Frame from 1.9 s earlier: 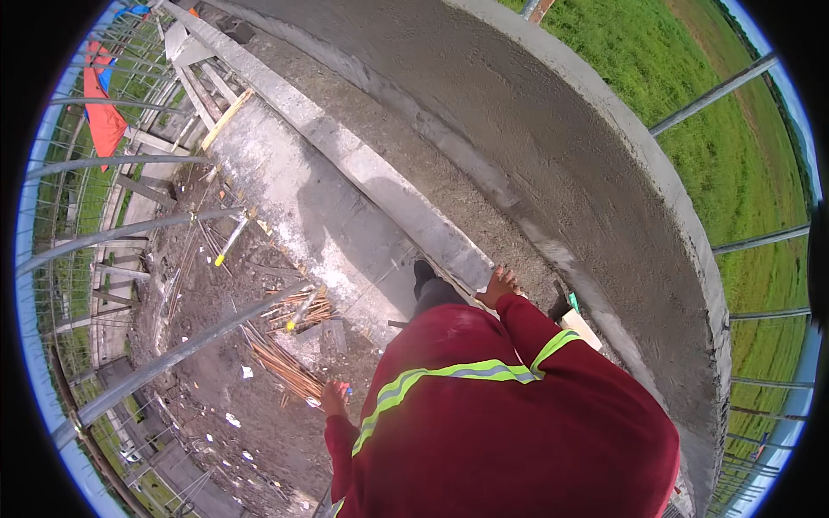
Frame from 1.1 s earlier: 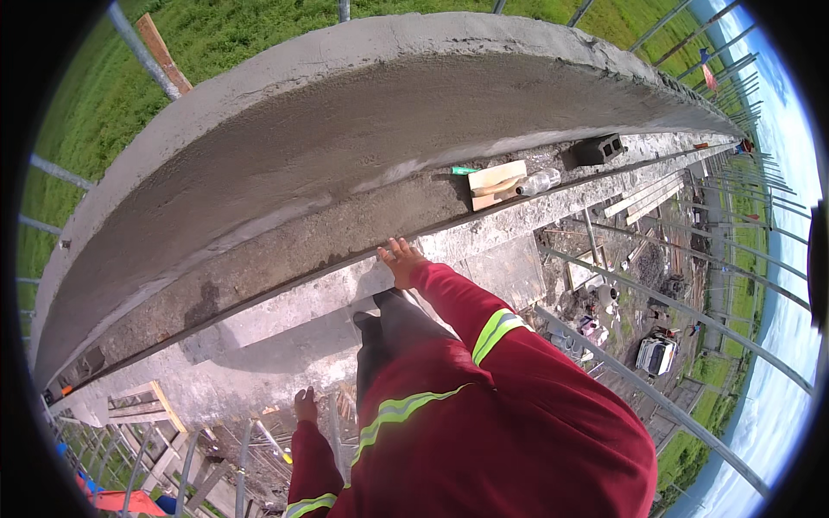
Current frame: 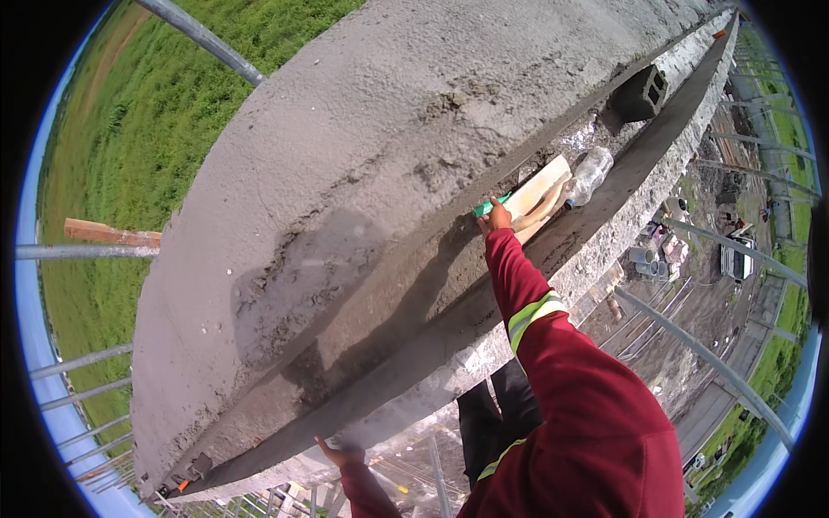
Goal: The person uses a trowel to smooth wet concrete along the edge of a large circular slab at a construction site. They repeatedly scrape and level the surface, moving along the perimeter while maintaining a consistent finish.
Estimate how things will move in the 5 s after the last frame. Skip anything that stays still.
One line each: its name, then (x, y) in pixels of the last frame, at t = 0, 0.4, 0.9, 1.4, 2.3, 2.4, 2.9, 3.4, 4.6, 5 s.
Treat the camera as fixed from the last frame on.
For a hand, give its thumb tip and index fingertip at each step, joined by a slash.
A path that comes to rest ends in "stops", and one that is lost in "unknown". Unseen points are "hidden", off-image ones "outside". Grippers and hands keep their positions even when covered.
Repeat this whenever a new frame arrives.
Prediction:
green-handled steel trowel: (497, 202) (523, 196) (520, 207) (555, 190) (524, 200) (513, 214) (423, 310) (411, 315) (379, 350) (362, 361)
wooden plastering float: (539, 197) (539, 197) (539, 197) (515, 193) (483, 241) (479, 258) (429, 296) (408, 297) (376, 345) (365, 356)
left hand: (314, 437)/(330, 427) (313, 434)/(329, 425) (314, 428)/(332, 418) (313, 435)/(328, 426) (320, 427)/(332, 424) (324, 422)/(339, 429) (338, 398)/(349, 436) (334, 392)/(354, 428) (245, 476)/(264, 479) (246, 474)/(263, 481)
right hand: (489, 197)/(491, 205) (510, 205)/(523, 214) (521, 259)/(518, 260) (513, 208)/(520, 214) (494, 231)/(490, 227) (491, 245)/(484, 246) (437, 319)/(417, 304) (411, 318)/(411, 315) (371, 349)/(374, 340) (360, 363)/(367, 365)

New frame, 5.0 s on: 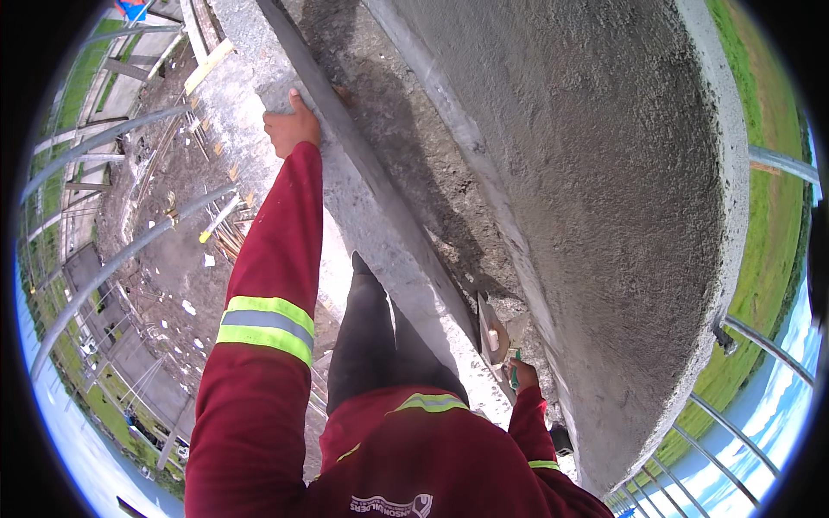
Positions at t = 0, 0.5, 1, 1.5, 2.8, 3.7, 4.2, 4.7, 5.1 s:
green-handled steel trowel: (490, 332) (482, 286) (378, 145) (379, 142) (402, 133) (413, 149) (438, 141) (427, 56) (422, 58)
left hand: (297, 91)/(270, 118) (264, 78)/(261, 104) stops
right hand: (511, 358)/(510, 364) (502, 354)/(497, 350) (405, 171)/(412, 182) (411, 173)/(419, 183) (426, 169)/(431, 182) (437, 179)/(440, 193) (446, 183)/(447, 201) (410, 104)/(420, 106) (409, 106)/(416, 112)

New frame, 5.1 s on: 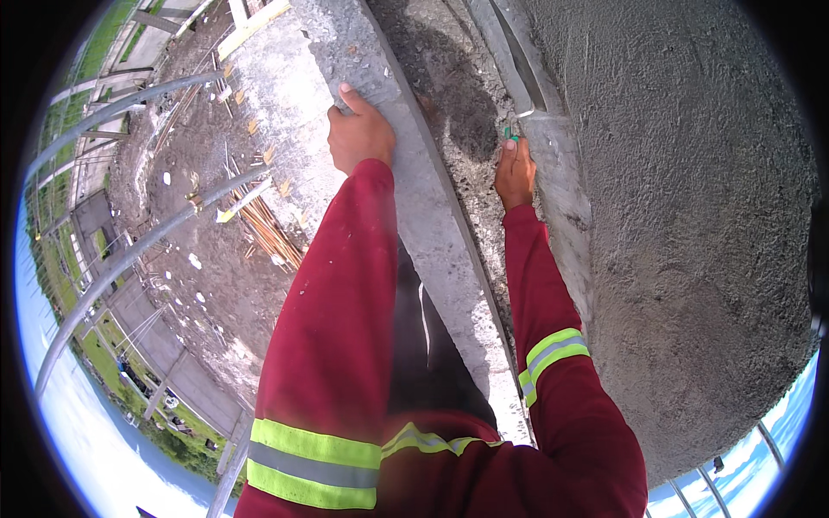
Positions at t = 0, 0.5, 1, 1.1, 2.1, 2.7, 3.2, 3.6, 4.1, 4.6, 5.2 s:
green-handled steel trowel: (527, 88) (504, 89) (536, 92) (504, 93) (502, 74) (495, 79) (527, 109) (515, 109) (532, 139) (548, 148) (474, 192)
right hand: (505, 143)/(505, 146) (510, 142)/(508, 154) (513, 139)/(511, 152) (511, 139)/(511, 153) (500, 133)/(500, 141) (504, 137)/(507, 148) (518, 164)/(516, 181) (517, 167)/(514, 185) (517, 187)/(514, 200) (534, 213)/(525, 227) (491, 230)/(495, 248)

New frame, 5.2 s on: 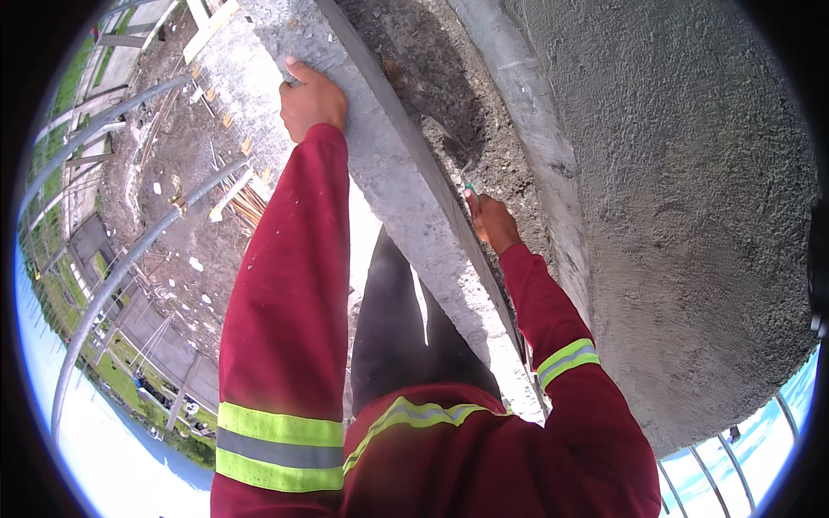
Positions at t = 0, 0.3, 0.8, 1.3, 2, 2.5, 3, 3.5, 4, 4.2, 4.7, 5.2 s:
green-handled steel trowel: (452, 152) (498, 116) (475, 104) (505, 163) (518, 156) (514, 146) (493, 175) (495, 160) (500, 159) (513, 128) (501, 100) (471, 97)
right hand: (473, 189)/(481, 208) (493, 177)/(491, 198) (477, 157)/(483, 182) (506, 215)/(504, 241) (512, 210)/(508, 232) (507, 210)/(501, 235) (495, 226)/(491, 246) (494, 216)/(487, 242) (498, 210)/(496, 237) (510, 185)/(506, 211) (500, 160)/(501, 189) (482, 149)/(484, 167)

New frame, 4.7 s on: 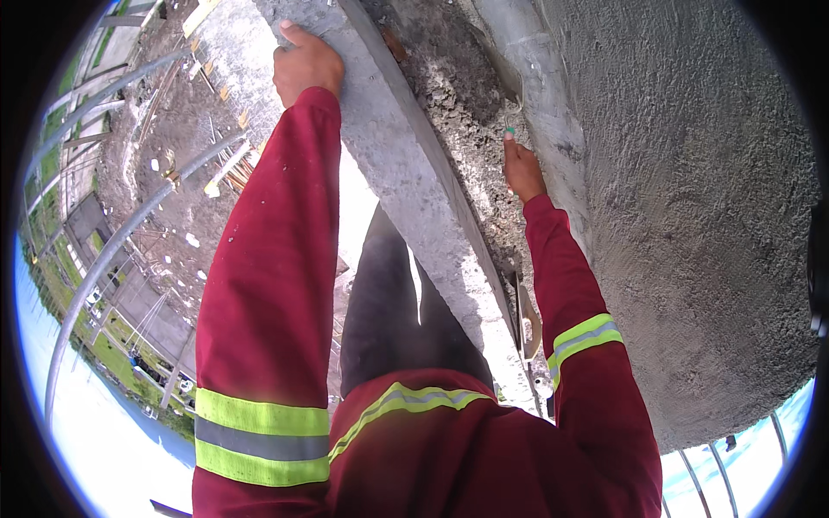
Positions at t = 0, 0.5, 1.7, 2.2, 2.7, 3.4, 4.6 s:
green-handled steel trowel: (508, 78) (477, 72) (494, 136) (479, 151) (496, 167) (530, 192) (500, 206)
left hand: (285, 24)/(286, 53) (287, 21)/(288, 51) (283, 21)/(292, 54) (280, 23)/(290, 58) (275, 21)/(283, 57) (279, 17)/(276, 50) (272, 17)/(268, 45)
right hand: (504, 138)/(504, 169) (486, 126)/(487, 145) (516, 176)/(529, 195) (492, 200)/(500, 217) (491, 219)/(491, 235) (518, 249)/(510, 263) (513, 258)/(515, 262)

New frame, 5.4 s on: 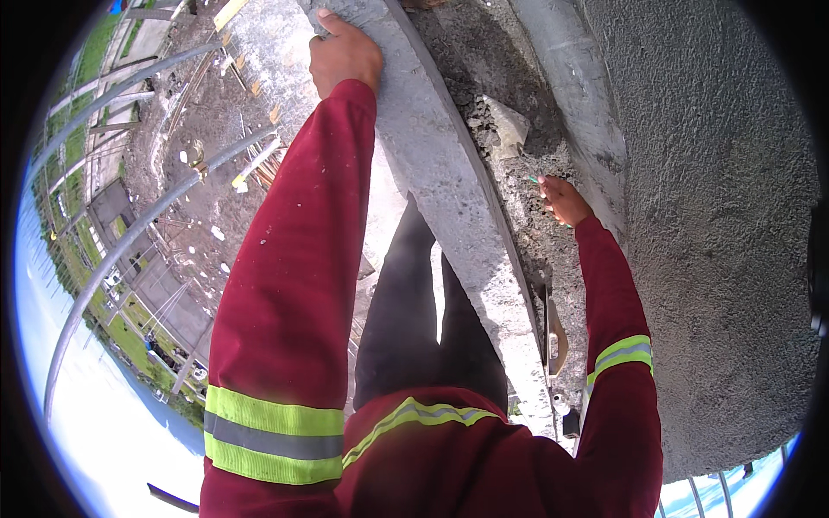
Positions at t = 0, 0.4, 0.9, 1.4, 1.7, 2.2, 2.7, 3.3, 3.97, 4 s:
green-handled steel trowel: (509, 132) (560, 134) outside (207, 94) (162, 216) (566, 41) (492, 87) (526, 125) (523, 192) (521, 185)
left hand: (322, 13)/(325, 45) (341, 12)/(348, 41) outside/(371, 21) outside/(371, 19) outside/(376, 20) (347, 11)/(351, 38) (316, 11)/(321, 41) (309, 10)/(321, 40) (317, 10)/(326, 41) (317, 10)/(325, 41)
right hand: (541, 180)/(541, 197) (586, 183)/(583, 208) (558, 6)/(560, 53) (247, 121)/(278, 135) (203, 234)/(203, 217) (556, 171)/(572, 182) (518, 154)/(523, 148) (528, 199)/(536, 193) (539, 248)/(543, 259) (536, 241)/(541, 252)

